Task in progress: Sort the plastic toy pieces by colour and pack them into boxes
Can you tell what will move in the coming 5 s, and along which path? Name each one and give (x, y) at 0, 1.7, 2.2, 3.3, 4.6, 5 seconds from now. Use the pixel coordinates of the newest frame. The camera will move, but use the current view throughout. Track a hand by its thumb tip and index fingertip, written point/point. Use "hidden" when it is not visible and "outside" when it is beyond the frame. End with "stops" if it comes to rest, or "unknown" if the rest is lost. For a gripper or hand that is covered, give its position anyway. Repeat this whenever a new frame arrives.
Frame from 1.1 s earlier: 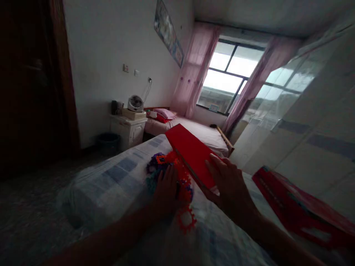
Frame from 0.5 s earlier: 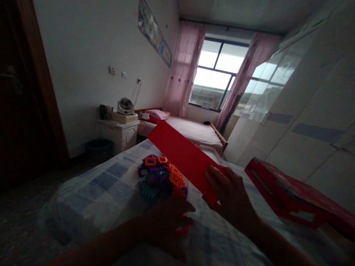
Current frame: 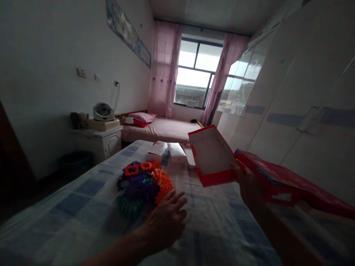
small red open box: (214, 156) hidden (201, 154) (197, 153) stops
left hand: (184, 225)/(186, 218) (193, 223)/(192, 221) (194, 224)/(190, 224) (195, 219)/(195, 217) (195, 220)/(197, 218) (168, 166)/(169, 162)

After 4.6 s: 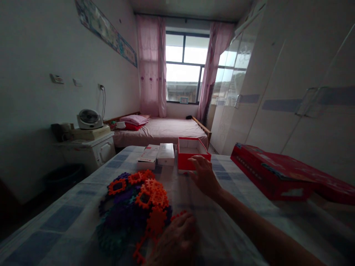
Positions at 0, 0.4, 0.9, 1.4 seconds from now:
small white box with red print: (148, 156) (148, 156) (151, 153) (161, 158)
left hand: (199, 241)/(200, 238) (160, 177)/(162, 170) (151, 159)/(149, 157) (211, 219)/(216, 206)
right hand: (193, 172)/(189, 161) (222, 215)/(216, 201) (226, 219)/(216, 202) (278, 183)/(274, 170)

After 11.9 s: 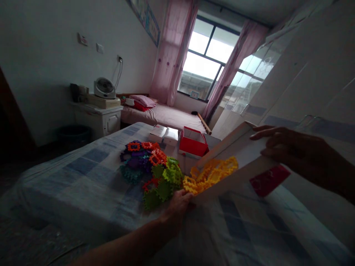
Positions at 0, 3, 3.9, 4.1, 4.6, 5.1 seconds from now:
dark red lid with flower pattern: (270, 180) (265, 173) stops
shallow cream box tray: (227, 164) (286, 185) stops
pile of colourful plastic gear pieces: (147, 166) (147, 166) (155, 172) (160, 172) (163, 174) (163, 177)
left hand: (197, 195)/(198, 194) (227, 234)/(235, 230) (154, 158)/(146, 146) (166, 161)/(163, 150) (193, 172)/(195, 163) (142, 140)/(138, 140)
right hand: (265, 152)/(263, 153) (256, 195)/(256, 191) (172, 183)/(180, 163) (176, 180)/(182, 162) (191, 176)/(194, 163) (200, 170)/(198, 163)

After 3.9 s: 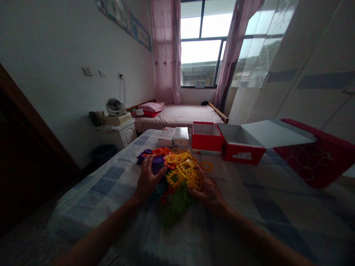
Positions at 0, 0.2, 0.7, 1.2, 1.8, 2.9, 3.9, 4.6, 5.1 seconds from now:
pile of colourful plastic gear pieces: (171, 180) (175, 179) (178, 181) (181, 182) (183, 180) (188, 181) (193, 184) (193, 185) (199, 179)
left hand: (165, 166)/(155, 155) (178, 166)/(173, 155) (210, 175)/(211, 163) (152, 148)/(149, 149) (179, 157)/(178, 148) (190, 147)/(184, 154) (209, 151)/(207, 156) (170, 229)/(171, 181) (203, 180)/(202, 171)
right hand: (190, 189)/(194, 165) (193, 185)/(196, 164) (211, 179)/(211, 161) (219, 169)/(217, 161) (214, 170)/(214, 162) (219, 166)/(218, 161) (227, 164)/(223, 159) (224, 166)/(220, 159) (219, 169)/(217, 162)

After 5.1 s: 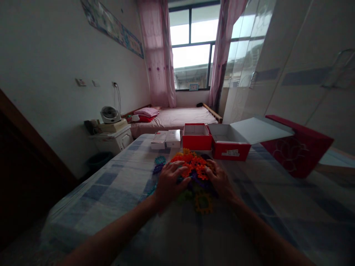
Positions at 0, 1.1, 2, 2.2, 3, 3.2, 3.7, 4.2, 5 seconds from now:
pile of colourful plastic gear pieces: (187, 177) (187, 181) (187, 186) stops
orange square gear piece: hidden (211, 180) (211, 180) (224, 204) (222, 192) (226, 204) (226, 205) (228, 208) (204, 174)
right hand: (206, 167)/(206, 160) (205, 152)/(202, 154) (228, 187)/(225, 185) (225, 204)/(226, 196) (221, 181)/(219, 181) (222, 184)/(219, 185) (225, 204)/(225, 195) (232, 215)/(227, 201) (202, 174)/(203, 173)

